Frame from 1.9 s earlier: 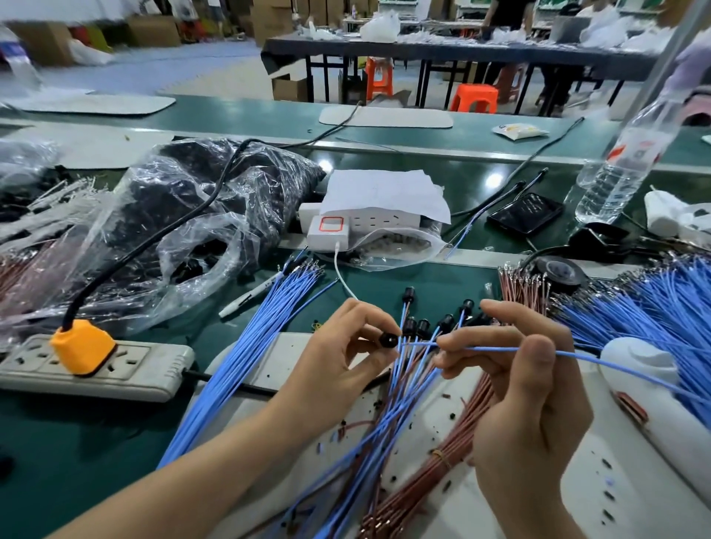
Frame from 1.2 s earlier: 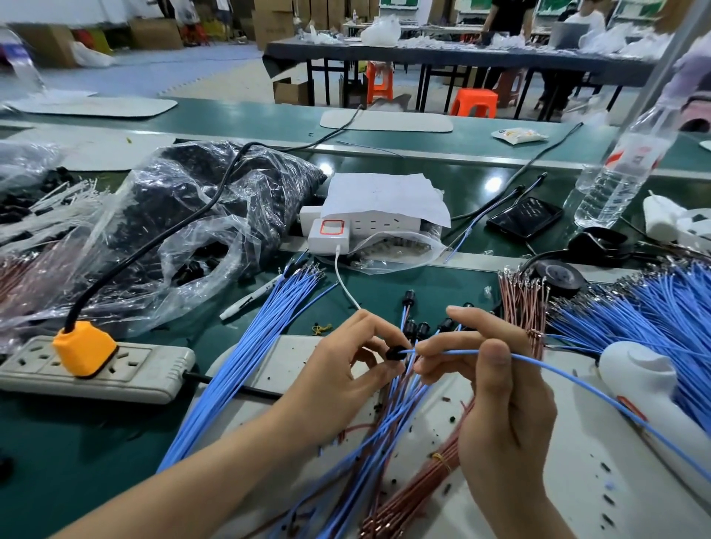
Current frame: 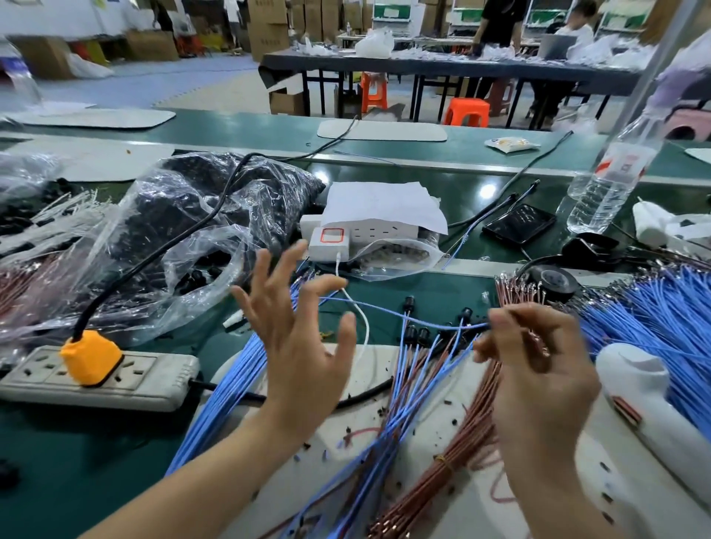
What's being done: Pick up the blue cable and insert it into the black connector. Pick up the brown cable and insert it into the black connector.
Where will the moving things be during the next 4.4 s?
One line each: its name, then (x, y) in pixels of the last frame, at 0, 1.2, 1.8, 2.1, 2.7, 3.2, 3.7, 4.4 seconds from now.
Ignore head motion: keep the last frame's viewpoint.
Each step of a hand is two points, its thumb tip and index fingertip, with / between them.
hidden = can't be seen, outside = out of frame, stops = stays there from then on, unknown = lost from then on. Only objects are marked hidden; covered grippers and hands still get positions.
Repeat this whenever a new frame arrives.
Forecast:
blue cable: (411, 319) (325, 297) (328, 299) (331, 298) stops
black connector: hidden (409, 361) (412, 362) (413, 356) (400, 355) (403, 358) (413, 371) (413, 376)
left hand: (348, 309)/(342, 284) (398, 362)/(399, 353) (405, 362)/(400, 357) (410, 368)/(417, 333) (411, 363)/(416, 342) (410, 367)/(419, 344) (422, 377)/(431, 360) (421, 385)/(429, 366)
right hand: (495, 310)/(508, 310) (394, 363)/(407, 354) (397, 364)/(411, 357) (400, 356)/(414, 350) (512, 347)/(515, 363) (513, 330)/(518, 348) (485, 319)/(477, 340) (503, 322)/(496, 336)

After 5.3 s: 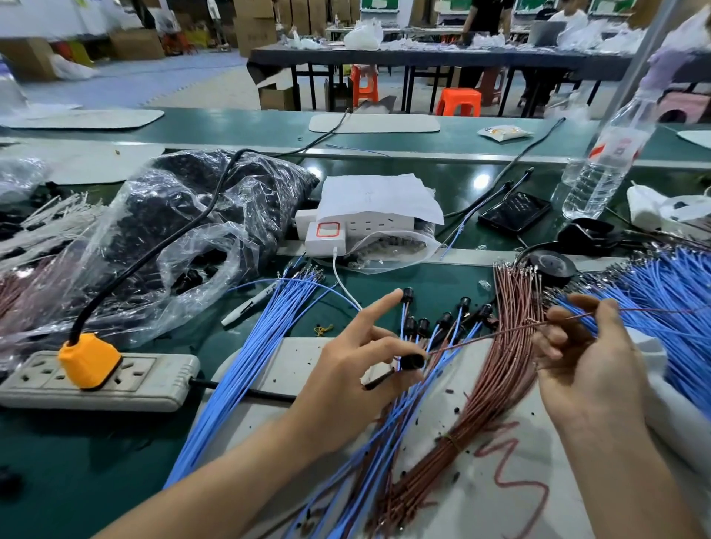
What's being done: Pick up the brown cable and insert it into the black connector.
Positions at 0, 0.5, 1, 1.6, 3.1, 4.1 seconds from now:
blue cable: (333, 292) (335, 291) (333, 284) (334, 285) (347, 303) (348, 308)
black connector: (411, 362) (404, 370) (398, 354) (404, 364) hidden hidden
brown cable: (544, 323) (547, 312) (531, 307) (530, 329) (370, 389) (347, 376)
left hand: (416, 367)/(421, 352) (412, 376)/(410, 366) (406, 362)/(414, 339) (412, 371)/(416, 351) (340, 292)/(349, 299) (343, 295)/(340, 276)
right hand: (603, 296)/(574, 300) (578, 288)/(550, 294) (520, 295)/(484, 307) (452, 320)/(422, 327) (420, 518)/(423, 526) (376, 436)/(393, 446)

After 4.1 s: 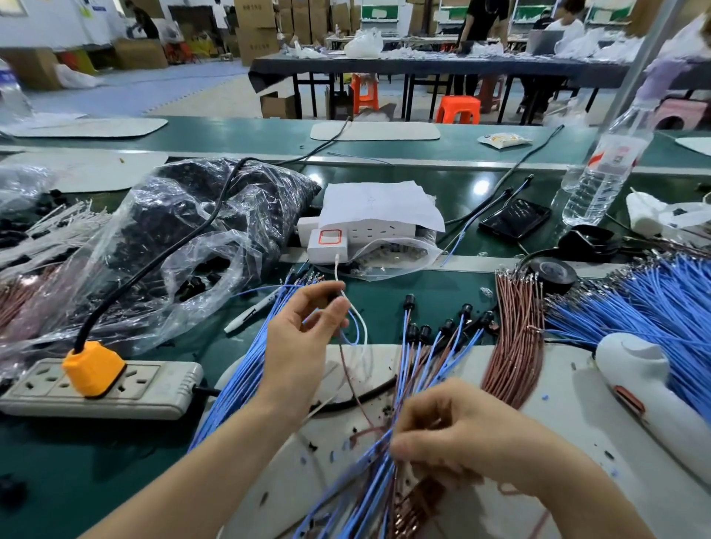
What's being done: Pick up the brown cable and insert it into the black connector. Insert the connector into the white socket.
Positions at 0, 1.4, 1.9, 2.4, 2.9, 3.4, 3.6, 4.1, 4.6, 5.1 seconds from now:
blue cable: (351, 316) (332, 320) (336, 318) (338, 321) (336, 327) (333, 331) (328, 328) (323, 322) (301, 304) (306, 307)
black connector: hidden (413, 366) (414, 367) (415, 368) (420, 372) (420, 368) (414, 363) (392, 340) (354, 315) (361, 317)
brown cable: (350, 383) (385, 416) (380, 423) (375, 435) (374, 447) (372, 451) (376, 434) (369, 398) (362, 364) (363, 367)
left hand: (346, 303)/(343, 284) (421, 370)/(419, 347) (419, 372)/(420, 349) (419, 370)/(420, 350) (418, 369)/(420, 351) (417, 366)/(417, 349) (413, 361)/(411, 346) (399, 342)/(398, 336) (369, 317)/(366, 314) (376, 320)/(370, 316)
right hand: (380, 444)/(397, 453) (392, 378)/(404, 370) (399, 377)/(405, 371) (397, 377)/(404, 372) (401, 371)/(403, 364) (401, 376)/(404, 364) (395, 373)/(400, 370) (386, 381)/(390, 371) (380, 259)/(365, 252) (374, 272)/(367, 261)

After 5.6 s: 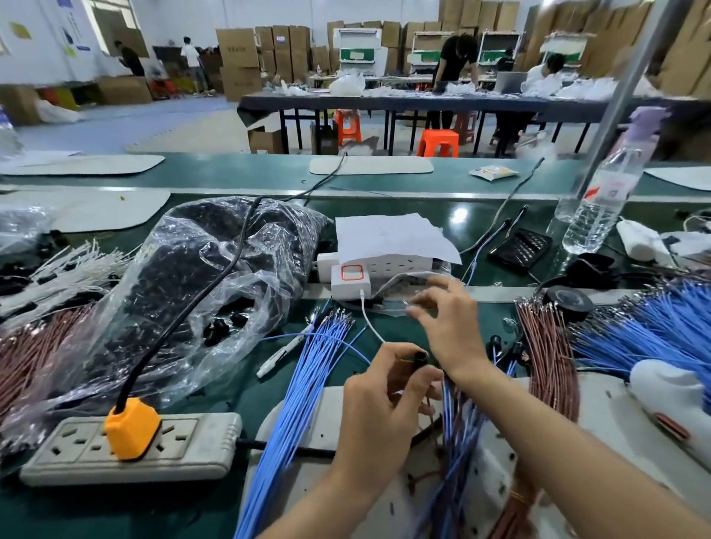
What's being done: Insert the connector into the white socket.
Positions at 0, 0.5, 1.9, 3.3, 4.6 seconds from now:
blue cable: (358, 352) (370, 365) (353, 382) (358, 383) (365, 389)
black connector: (420, 359) (443, 385) (444, 395) (453, 403) (452, 396)
brown cable: (430, 413) (438, 443) (385, 493) (392, 496) (396, 501)
tiny clear bulb: (409, 304) (467, 378) (456, 393) (466, 399) (469, 392)
left hand: (440, 369)/(433, 359) (452, 396)/(461, 378) (460, 401)/(459, 383) (465, 410)/(460, 400) (460, 404)/(460, 386)
right hand: (412, 303)/(417, 300) (468, 387)/(466, 364) (458, 400)/(454, 392) (473, 404)/(464, 398) (465, 398)/(470, 389)

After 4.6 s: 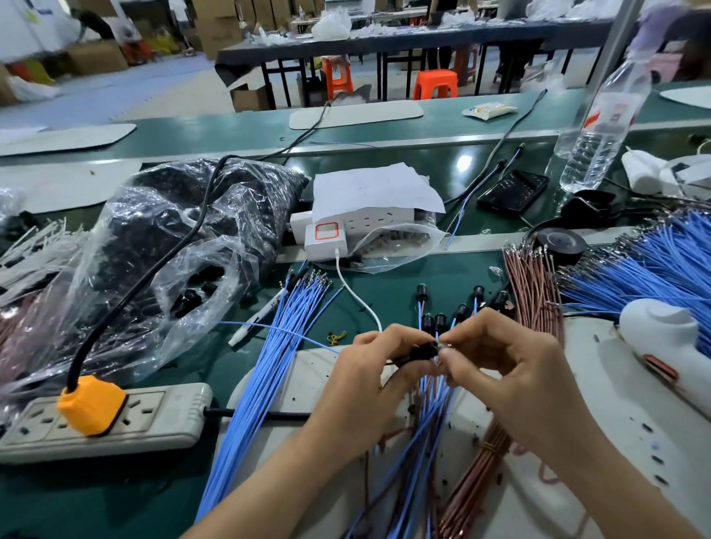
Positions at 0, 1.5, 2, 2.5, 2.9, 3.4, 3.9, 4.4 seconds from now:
blue cable: (333, 350) (331, 348) (330, 350) (330, 350) (333, 356) (340, 346) (352, 326) (327, 353)
black connector: (423, 351) (436, 366) (435, 377) (432, 370) (434, 370) (427, 354) (418, 345) (428, 351)
brown cable: (367, 458) (358, 461) (350, 467) (349, 467) (350, 468) (360, 466) (380, 451) (358, 468)
tiny clear bulb: (440, 347) (447, 364) (446, 374) (445, 367) (445, 359) (444, 348) (440, 335) (441, 344)
left hand: (433, 359)/(434, 341) (437, 368)/(441, 366) (439, 382)/(438, 376) (440, 379)/(434, 364) (441, 373)/(439, 363) (428, 360)/(435, 341) (413, 350)/(429, 332) (426, 356)/(429, 336)
right hand: (437, 353)/(440, 343) (445, 365)/(446, 371) (440, 371)/(446, 376) (445, 365)/(444, 368) (445, 366)/(447, 369) (448, 343)/(447, 341) (451, 342)/(442, 333) (441, 347)/(443, 347)

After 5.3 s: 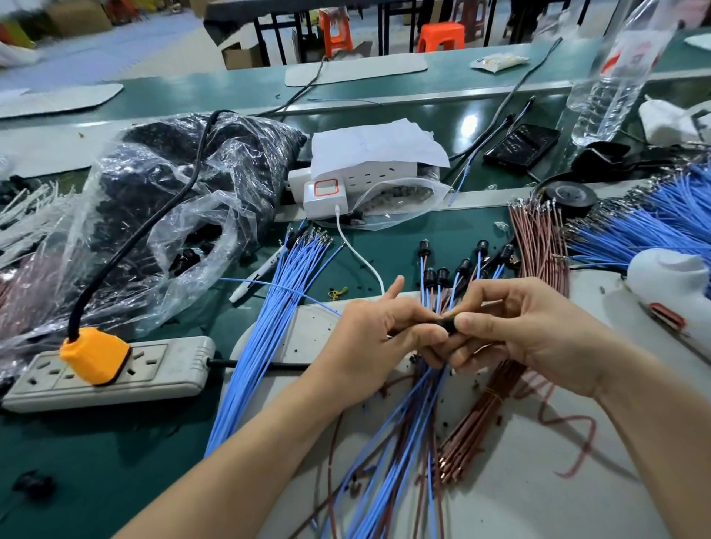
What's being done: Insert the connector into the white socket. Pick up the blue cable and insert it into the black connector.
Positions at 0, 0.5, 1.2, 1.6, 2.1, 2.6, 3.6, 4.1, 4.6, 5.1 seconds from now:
blue cable: (333, 312) (329, 308) (325, 315) (431, 373) (403, 377) hidden hidden hidden hidden hidden
black connector: (446, 326) (441, 304) (448, 305) (565, 247) (497, 266) (497, 266) hidden hidden hidden hidden
brown cable: (337, 425) (339, 420) (352, 410) (427, 409) hidden hidden hidden hidden hidden hidden
blue cable: hidden hidden hidden hidden (250, 374) (284, 329) (526, 264) (533, 262) (563, 261) (540, 252)
black connector: hidden hidden hidden hidden hidden hidden hidden (351, 237) (400, 280) (403, 278)
left hand: (433, 326)/(437, 324) (436, 312)/(440, 309) (445, 312)/(437, 309) (420, 422)/(454, 401) (285, 318)/(274, 324) (300, 308)/(296, 314) (200, 263)/(198, 261) (335, 242)/(356, 232) (393, 285)/(422, 271) (394, 268)/(419, 273)
right hand: (460, 329)/(456, 329) (455, 302)/(452, 305) (445, 290)/(445, 288) (579, 237)/(578, 233) (479, 276)/(493, 235) (400, 286)/(390, 301) (517, 239)/(513, 222) (502, 255)/(484, 245) (550, 239)/(538, 228) (499, 254)/(494, 251)

